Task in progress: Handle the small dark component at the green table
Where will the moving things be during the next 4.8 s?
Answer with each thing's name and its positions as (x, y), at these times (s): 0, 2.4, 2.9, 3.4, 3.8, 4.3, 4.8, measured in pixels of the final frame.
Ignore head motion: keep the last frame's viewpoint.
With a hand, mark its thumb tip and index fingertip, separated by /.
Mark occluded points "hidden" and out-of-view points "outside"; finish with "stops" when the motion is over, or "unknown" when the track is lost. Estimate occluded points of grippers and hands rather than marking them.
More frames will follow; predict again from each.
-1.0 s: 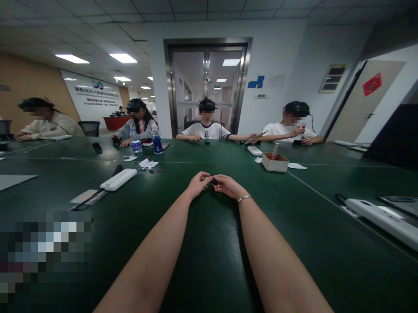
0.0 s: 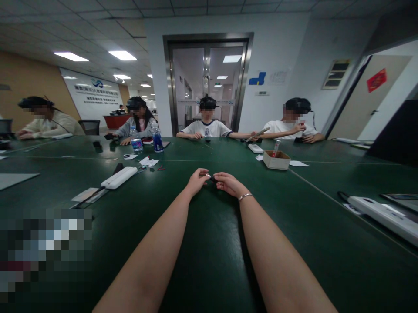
small black component: (212, 179) (238, 191) (213, 179) (210, 175) stops
right hand: (214, 179)/(215, 175) (233, 198)/(234, 194) (211, 183)/(211, 180) (209, 178)/(208, 175) (209, 180)/(208, 177) (209, 179)/(208, 178) (213, 177)/(213, 172)

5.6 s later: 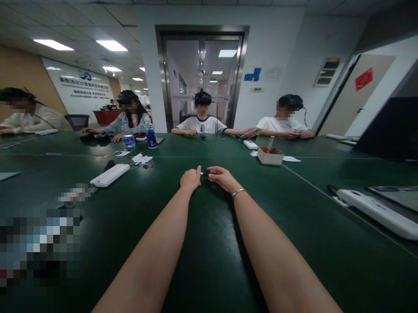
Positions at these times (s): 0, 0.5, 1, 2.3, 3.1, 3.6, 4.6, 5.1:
left hand: (201, 166)/(201, 181) (202, 168)/(202, 174) (201, 169)/(202, 171) (199, 168)/(203, 174) (204, 169)/(202, 174) (203, 168)/(201, 180) (207, 172)/(204, 171) (203, 169)/(201, 177)
right hand: (208, 177)/(208, 169) (207, 169)/(209, 173) (207, 170)/(209, 173) (207, 180)/(208, 173) (209, 170)/(211, 174) (208, 171)/(209, 172) (210, 168)/(212, 173) (208, 173)/(209, 170)

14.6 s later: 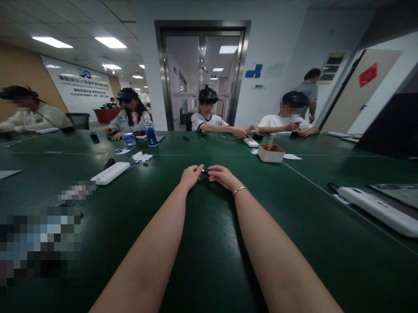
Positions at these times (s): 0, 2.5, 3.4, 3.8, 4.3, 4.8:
left hand: (203, 165)/(201, 175) (203, 179)/(201, 179) (203, 167)/(202, 169) (201, 167)/(202, 166) (199, 166)/(197, 171) (197, 165)/(196, 176)
right hand: (207, 174)/(208, 169) (290, 163)/(280, 150) (208, 168)/(209, 166) (207, 170)/(208, 166) (207, 172)/(207, 167) (206, 173)/(205, 168)

